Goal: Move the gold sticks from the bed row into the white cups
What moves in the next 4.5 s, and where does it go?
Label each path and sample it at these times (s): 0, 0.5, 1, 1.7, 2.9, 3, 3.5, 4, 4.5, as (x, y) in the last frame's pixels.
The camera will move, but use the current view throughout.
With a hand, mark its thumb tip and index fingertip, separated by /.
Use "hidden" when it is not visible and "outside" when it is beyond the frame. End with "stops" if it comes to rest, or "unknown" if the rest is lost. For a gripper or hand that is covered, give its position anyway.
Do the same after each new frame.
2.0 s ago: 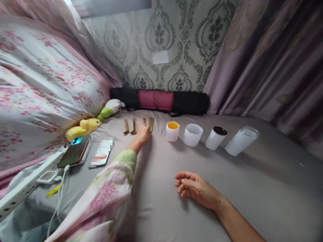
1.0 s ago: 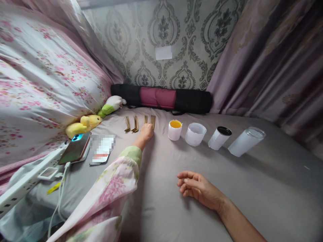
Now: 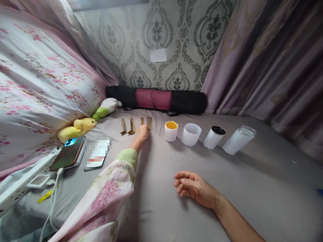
gold stick with bent tip: hidden (151, 124) (153, 126) (154, 130) (165, 137) (168, 138) (184, 143) (193, 149) (196, 156)
left hand: (149, 131)/(149, 131) (152, 129)/(151, 129) (155, 129)/(155, 130) (159, 136)/(159, 134) (170, 155)/(172, 150) (172, 157)/(174, 151) (178, 168)/(184, 162) (180, 172)/(185, 166) (179, 173)/(186, 167)
right hand: (182, 181)/(177, 179) (182, 181)/(176, 178) (182, 180)/(177, 179) (182, 181)/(177, 180) (185, 182)/(179, 178) (186, 181)/(180, 177) (198, 171)/(191, 166) (200, 167)/(194, 162) (201, 166)/(195, 160)

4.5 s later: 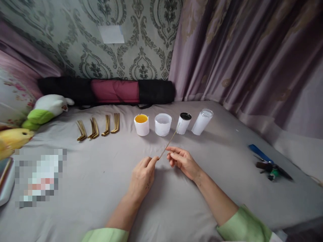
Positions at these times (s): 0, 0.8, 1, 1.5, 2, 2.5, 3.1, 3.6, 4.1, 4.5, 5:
gold stick with bent tip: (168, 145) (167, 153) (168, 153) (171, 151) (174, 148) (174, 148) (176, 148) (176, 149) (176, 149) (176, 150) (175, 152)
left hand: (153, 166)/(159, 158) (154, 166)/(161, 159) (155, 166)/(160, 158) (155, 165)/(158, 156) (157, 162)/(158, 156) (156, 159)/(158, 156) (157, 159)/(162, 158) (159, 162)/(163, 160) stops
right hand: (172, 154)/(167, 149) (172, 152)/(167, 150) (172, 151)/(167, 151) (173, 150)/(168, 151) (175, 149)/(170, 150) (175, 149)/(170, 149) (175, 150)/(170, 150) (175, 150)/(170, 152) (181, 146)/(175, 147) (188, 141)/(182, 143) (195, 139)/(189, 140)

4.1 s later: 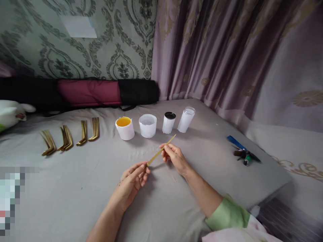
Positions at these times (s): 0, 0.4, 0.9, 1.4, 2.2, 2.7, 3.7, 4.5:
gold stick with bent tip: (161, 150) (161, 151) (161, 153) (161, 154) (172, 148) (201, 126) (212, 101) (196, 107)
left hand: (145, 166)/(149, 163) (145, 166)/(149, 163) (145, 166)/(149, 163) (145, 167)/(147, 164) (141, 167)/(145, 164) (141, 169)/(144, 166) (141, 171)/(144, 168) (138, 168)/(141, 164)
right hand: (166, 146)/(161, 148) (174, 140)/(167, 143) (180, 138)/(174, 139) (181, 138)/(175, 141) (190, 133)/(186, 135) (227, 115)/(223, 115) (238, 80)/(231, 85) (202, 94)/(200, 97)

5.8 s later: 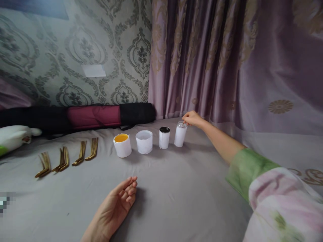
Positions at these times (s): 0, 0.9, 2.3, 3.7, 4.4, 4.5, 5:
left hand: (132, 182)/(135, 179) (132, 182)/(134, 179) (129, 180)/(132, 178) (96, 153)/(96, 154) (88, 155)/(91, 154) (88, 156)/(91, 154) (91, 154)/(92, 152)
right hand: (183, 120)/(182, 121) (188, 114)/(187, 115) (140, 167)/(139, 173) (141, 171)/(141, 177) stops

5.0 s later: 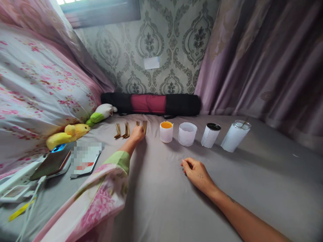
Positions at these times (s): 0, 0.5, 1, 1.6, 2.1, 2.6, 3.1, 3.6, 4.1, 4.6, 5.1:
gold stick with bent tip: hidden hidden hidden hidden (143, 126) (143, 127) (147, 131) (150, 135) (155, 140) (156, 138) (167, 131)
left hand: (143, 133)/(144, 132) (143, 134)/(144, 133) (143, 133)/(144, 132) (142, 133)/(144, 131) (143, 132)/(144, 131) (147, 131)/(148, 131) (151, 137)/(151, 136) (156, 144)/(156, 141) (161, 147)/(162, 145) (164, 151)/(166, 148) (169, 158)/(173, 153)

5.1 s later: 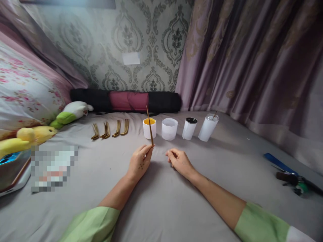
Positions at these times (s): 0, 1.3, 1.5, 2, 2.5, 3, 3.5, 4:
gold stick with bent tip: (150, 126) (173, 146) (173, 146) (175, 145) (176, 145) (177, 145) (173, 148) (174, 148)
left hand: (153, 151)/(157, 146) (156, 158)/(160, 154) (156, 158)/(160, 155) (155, 155)/(158, 153) (155, 151)/(159, 153) (159, 153)/(162, 155) (160, 158)/(162, 157) (160, 158)/(161, 157)
right hand: (169, 152)/(166, 156) (171, 147)/(167, 147) (171, 148)/(166, 148) (172, 147)/(168, 147) (173, 147)/(169, 147) (173, 147)/(168, 148) (172, 148)/(168, 149) (180, 142)/(177, 144)

